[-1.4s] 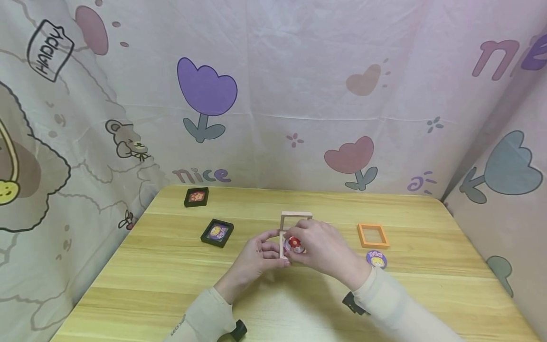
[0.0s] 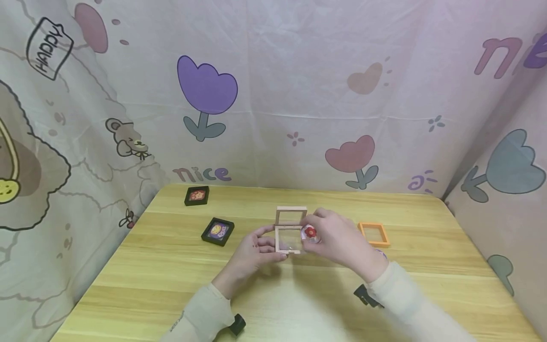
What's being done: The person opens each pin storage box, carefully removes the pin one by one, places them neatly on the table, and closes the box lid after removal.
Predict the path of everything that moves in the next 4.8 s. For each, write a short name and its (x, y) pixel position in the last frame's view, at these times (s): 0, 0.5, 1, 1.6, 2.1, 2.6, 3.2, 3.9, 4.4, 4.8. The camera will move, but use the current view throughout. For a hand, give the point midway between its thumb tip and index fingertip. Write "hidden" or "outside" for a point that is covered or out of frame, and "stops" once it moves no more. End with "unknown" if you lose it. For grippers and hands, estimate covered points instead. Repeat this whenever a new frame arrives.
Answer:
pale pink pin storage box: (290, 233) (286, 229) (286, 230) (287, 231) (288, 231) (288, 232) (289, 233) (296, 237) (299, 239) (300, 240)
white pin with red flower: (310, 233) (326, 235) (325, 245) (323, 252) (325, 253) stops
left hand: (275, 242) (271, 238) (272, 238) (273, 239) (274, 240) (275, 241) (275, 241) (281, 245) (284, 246) (286, 246)
right hand: (300, 239) (317, 239) (316, 249) (314, 259) (317, 260) (317, 260) (316, 258) (311, 219) (306, 218) (304, 222)

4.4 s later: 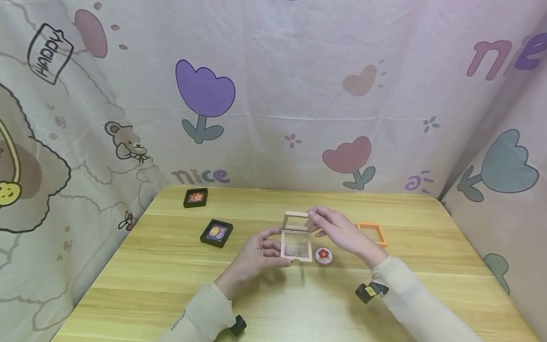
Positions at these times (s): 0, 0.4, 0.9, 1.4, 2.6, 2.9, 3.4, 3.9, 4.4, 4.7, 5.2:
pale pink pin storage box: (297, 239) (298, 241) (297, 241) (293, 237) (293, 234) (292, 235) (293, 236) (294, 237) (298, 236) (308, 223) (317, 224)
left hand: (282, 247) (284, 247) (284, 245) (280, 242) (277, 235) (278, 236) (280, 239) (279, 239) (282, 237) (278, 239) (275, 244)
right hand: (303, 219) (301, 222) (298, 232) (294, 240) (293, 237) (293, 238) (294, 240) (293, 240) (295, 238) (305, 225) (315, 225)

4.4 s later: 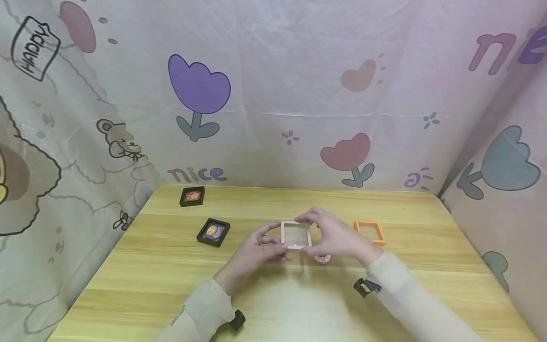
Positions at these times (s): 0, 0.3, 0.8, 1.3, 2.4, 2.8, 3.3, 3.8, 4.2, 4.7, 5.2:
pale pink pin storage box: (296, 236) (306, 222) (316, 223) stops
left hand: (280, 237) (276, 239) (273, 244) (267, 246) (255, 243) (237, 239) (213, 237) (200, 238) stops
right hand: (293, 238) (304, 224) (313, 223) (316, 227) (311, 219) (296, 214) (274, 221) (247, 231) (231, 235) (221, 235) (220, 236)

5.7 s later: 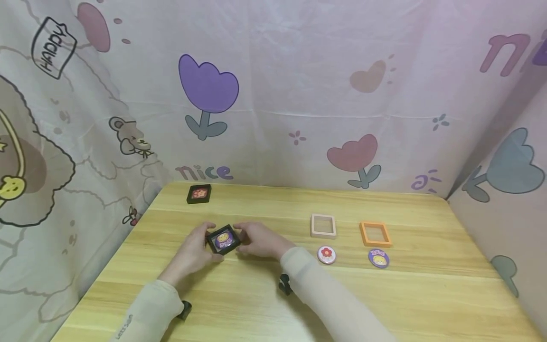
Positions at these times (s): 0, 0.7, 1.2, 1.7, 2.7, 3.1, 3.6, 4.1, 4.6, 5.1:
black storage box with purple pin: (224, 239) (234, 244) (239, 242) (244, 241) (252, 235) (256, 236) (261, 241) (262, 247) (261, 241) (259, 235)
left hand: (212, 245) (224, 247) (226, 244) (230, 242) (239, 239) (243, 240) (243, 242) (247, 248) (247, 247) (246, 241)
right hand: (228, 240) (236, 245) (241, 244) (247, 243) (257, 237) (261, 233) (267, 231) (264, 232) (264, 229) (259, 233)

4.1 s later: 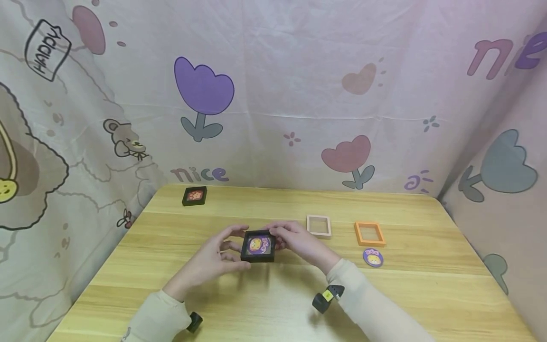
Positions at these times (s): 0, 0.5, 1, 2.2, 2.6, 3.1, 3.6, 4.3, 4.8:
black storage box with purple pin: (258, 246) (256, 240) (255, 235) (253, 233) (253, 237) (253, 242) (258, 240) (263, 242) (264, 245)
left hand: (243, 249) (242, 247) (241, 242) (234, 236) (234, 239) (237, 241) (243, 241) (248, 244) (249, 248)
right hand: (260, 233) (260, 229) (255, 233) (258, 234) (257, 239) (258, 241) (251, 243) (256, 245) (257, 250)

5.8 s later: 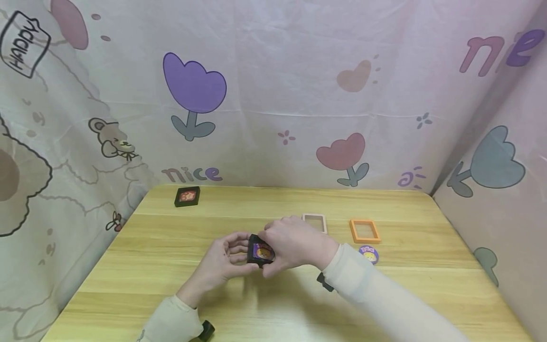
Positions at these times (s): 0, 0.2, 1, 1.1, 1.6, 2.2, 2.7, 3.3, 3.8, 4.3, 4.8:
left hand: (249, 254) (249, 254) (250, 254) (248, 253) (245, 248) (244, 244) (246, 245) (247, 247) (242, 240) stops
right hand: (263, 264) (264, 264) (263, 261) (259, 259) (253, 242) (254, 226) (255, 226) (255, 230) (252, 236) (247, 237) (245, 234)

